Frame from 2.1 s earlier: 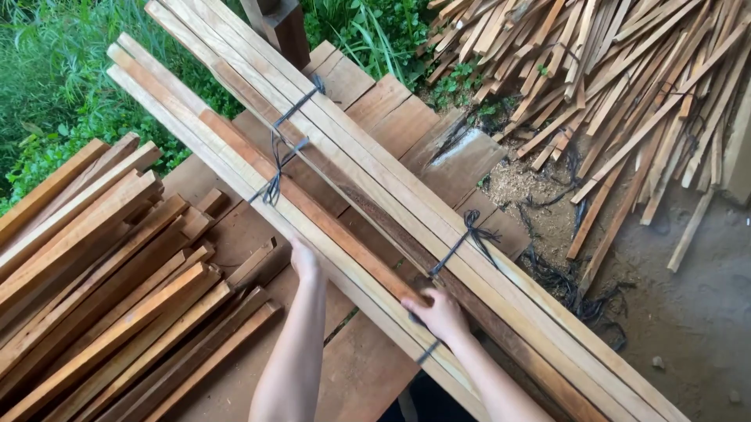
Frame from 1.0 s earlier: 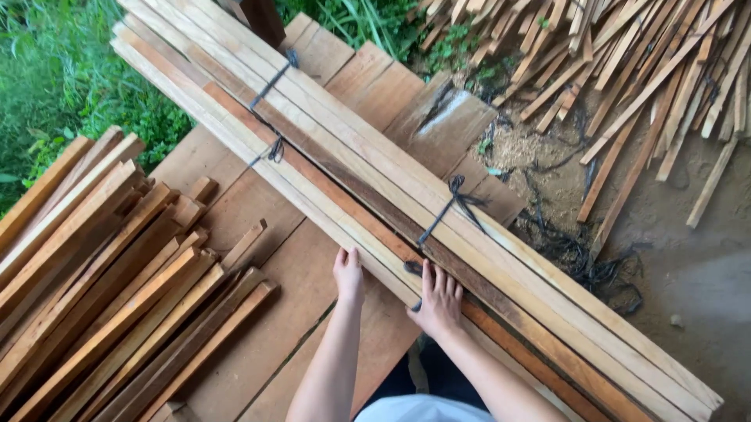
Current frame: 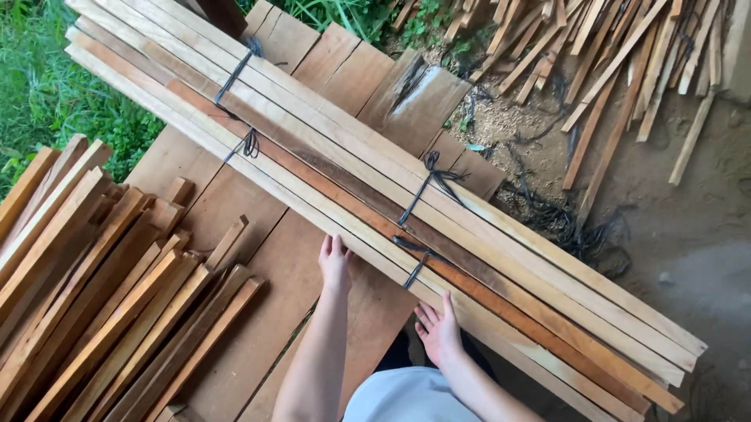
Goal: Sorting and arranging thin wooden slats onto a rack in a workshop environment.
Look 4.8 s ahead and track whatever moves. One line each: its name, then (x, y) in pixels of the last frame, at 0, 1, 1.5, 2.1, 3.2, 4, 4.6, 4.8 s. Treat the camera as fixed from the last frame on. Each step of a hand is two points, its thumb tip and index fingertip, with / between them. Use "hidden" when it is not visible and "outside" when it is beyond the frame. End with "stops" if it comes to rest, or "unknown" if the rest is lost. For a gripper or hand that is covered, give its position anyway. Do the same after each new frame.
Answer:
narrow tied bundle of wooden slats: (343, 216) (352, 205) (349, 205) (357, 193) stops
left hand: (336, 235)/(338, 226) (395, 242)/(360, 212) (409, 280)/(421, 234) (442, 218)/(426, 158) (276, 287)/(240, 276) outside outside outside
right hand: (454, 291)/(424, 298) (446, 296)/(447, 295) (444, 298)/(446, 261) (453, 222)/(484, 177) (420, 236)/(432, 201) (217, 416)/(199, 396) (163, 417)/(158, 397) (173, 410)/(177, 384)

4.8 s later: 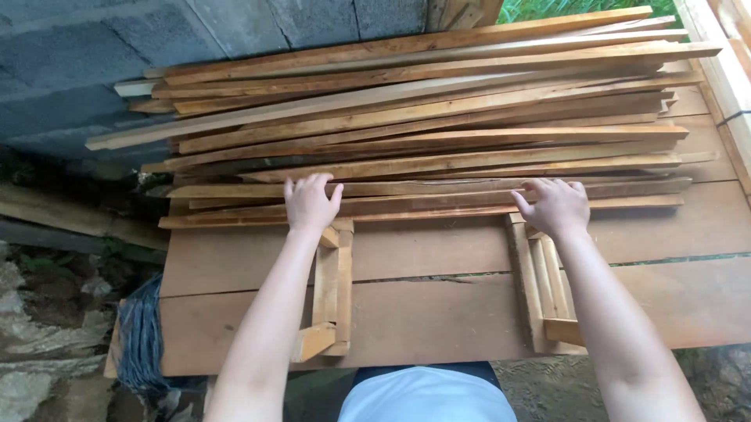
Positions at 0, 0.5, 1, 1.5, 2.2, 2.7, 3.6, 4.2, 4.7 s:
light wooden slat with split end: (422, 111) (422, 111) (422, 111) (422, 111) (422, 138) (438, 158) (439, 230) (430, 243) (430, 274)
left hand: (339, 189)/(331, 180) (334, 188)/(328, 192) (347, 183)/(333, 173) (392, 148)/(372, 122) (379, 159)/(373, 140) (369, 173)/(370, 153) (387, 248)/(387, 229) (381, 259)/(383, 245) (379, 286)/(379, 269)
right hand: (517, 196)/(526, 187) (515, 204)/(526, 196) (503, 185)/(517, 179) (450, 136)/(470, 107) (461, 152)/(470, 132) (468, 171)/(477, 148) (453, 244)/(458, 224) (437, 257)/(436, 242) (430, 283)/(434, 270)

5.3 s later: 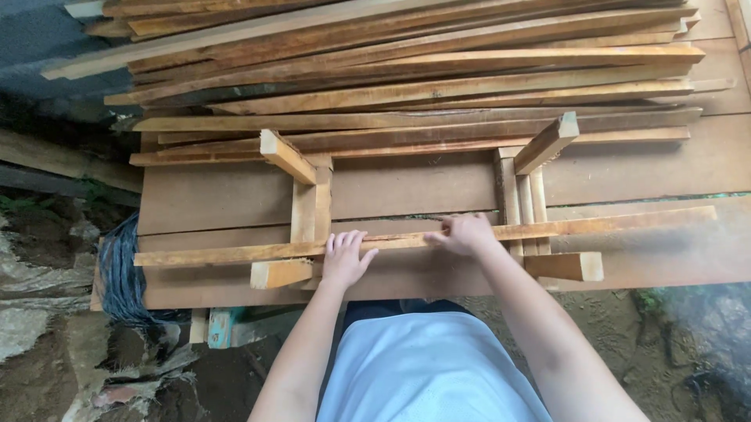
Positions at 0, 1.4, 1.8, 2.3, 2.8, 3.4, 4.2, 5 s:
light wooden slat with split end: (422, 239) (418, 252) (419, 254) (417, 254) stops
wooden slat with pointed end: (452, 90) (452, 90) (452, 90) (452, 90) (452, 90) (452, 90) (452, 90) (426, 72)
left hand: (374, 251)/(366, 235) (373, 263)/(366, 249) (373, 264)/(367, 251) (374, 268)/(363, 253) (374, 262)/(363, 249) (377, 257)/(364, 255) (378, 256)/(370, 258) (381, 113)/(369, 86)
right hand: (426, 237)/(441, 233) (427, 249)/(453, 255) (427, 255)/(451, 259) (437, 257)/(441, 243) (436, 260)/(447, 244) (427, 256)/(447, 250) (432, 254)/(448, 254) (442, 102)/(452, 74)

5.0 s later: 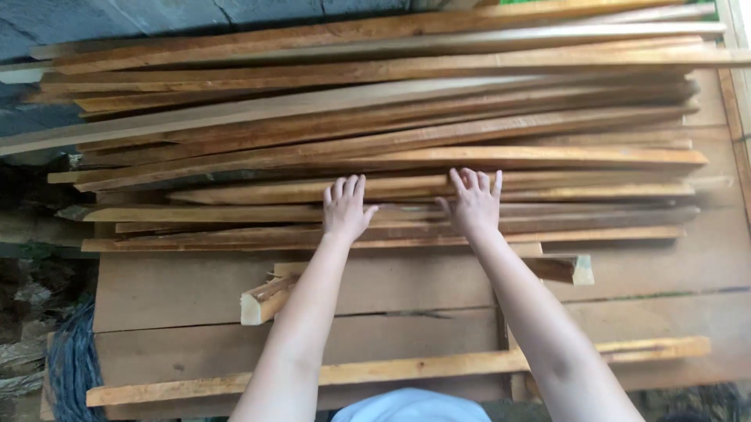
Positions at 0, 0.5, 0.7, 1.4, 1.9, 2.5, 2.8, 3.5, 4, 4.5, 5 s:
wooden slat with pointed end: (428, 185) (426, 211) (443, 247) (391, 338) (428, 299) (427, 332) (425, 360) (420, 360) stops
left hand: (376, 209)/(363, 178) (351, 217)/(346, 197) (372, 248)/(356, 225) (383, 325)/(369, 309) (380, 307)/(375, 289) (394, 351)/(373, 315) (385, 374)/(371, 339) (383, 382)/(368, 351) (386, 379)/(368, 341) stops
right hand: (443, 203)/(454, 174) (456, 218)/(461, 195) (454, 247)/(460, 220) (425, 326)/(426, 307) (417, 308)/(420, 286) (416, 332)/(421, 313) (414, 365)/(419, 341) (413, 366)/(426, 342) (418, 358)/(429, 337) (408, 366)/(429, 344) (409, 362)/(429, 344)

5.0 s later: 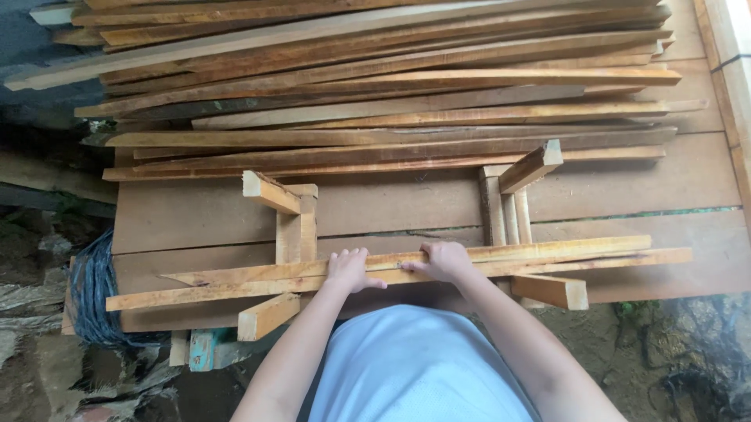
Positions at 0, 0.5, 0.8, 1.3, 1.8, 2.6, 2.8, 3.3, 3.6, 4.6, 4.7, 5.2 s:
dark brown wooden slat: (399, 154) (399, 154) (399, 154) (399, 154) (399, 154) (399, 154) (399, 154) (397, 148) (406, 155) (404, 208) (405, 211) (409, 216)
left hand: (383, 285)/(364, 259) (382, 285)/(370, 248) (382, 281)/(369, 249) (386, 284)/(370, 255) (385, 281)/(368, 255) (388, 271)/(366, 259) (378, 218)/(367, 203) (366, 178)/(362, 150) (358, 168)/(354, 154) (368, 226)/(363, 207) (368, 230)/(365, 211) (390, 234)/(372, 214)
right hand: (405, 265)/(424, 256) (408, 265)/(418, 246) (405, 264)/(417, 246) (402, 258)/(428, 260) (401, 258)/(427, 259) (400, 247)/(421, 249) (416, 199)/(428, 177) (438, 169)/(444, 144) (448, 170)/(454, 154) (437, 223)/(435, 200) (435, 225)/(432, 203) (417, 216)/(430, 215)

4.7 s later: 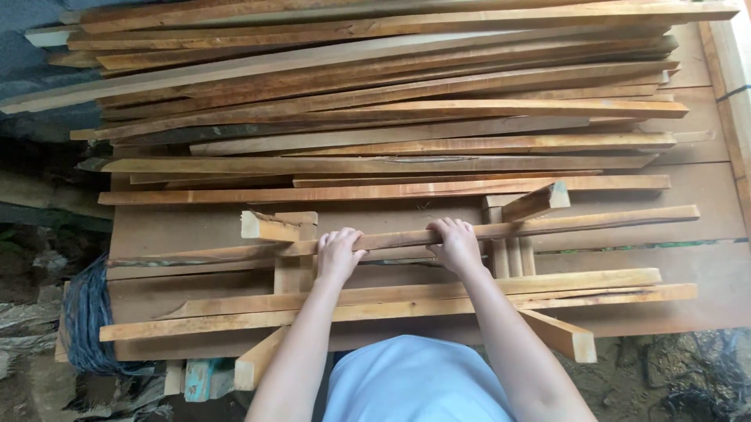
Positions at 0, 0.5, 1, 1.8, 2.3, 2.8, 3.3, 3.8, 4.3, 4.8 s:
dark brown wooden slat: (401, 239) (406, 246) (407, 267) (405, 273) (408, 274) (413, 270) stops
reddish-orange wooden slat: (387, 190) (387, 190) (387, 190) (387, 190) (387, 190) (387, 190) (387, 190) (387, 190) (378, 178) (383, 141)
left hand: (364, 254)/(362, 235) (386, 264)/(368, 241) (383, 297)/(364, 264) (388, 307)/(364, 263) (387, 310)/(362, 261) (386, 307)/(363, 257) (387, 305)/(364, 257) (388, 258)/(362, 244) (343, 199)/(342, 180) (338, 163)/(336, 135)
right hand: (432, 252)/(430, 230) (414, 245)/(427, 242) (412, 271)/(427, 265) (397, 282)/(419, 274) (396, 283)/(421, 276) (395, 280)/(421, 273) (396, 278)/(421, 273) (408, 228)/(418, 218) (420, 195)/(420, 174) (431, 156)/(438, 126)

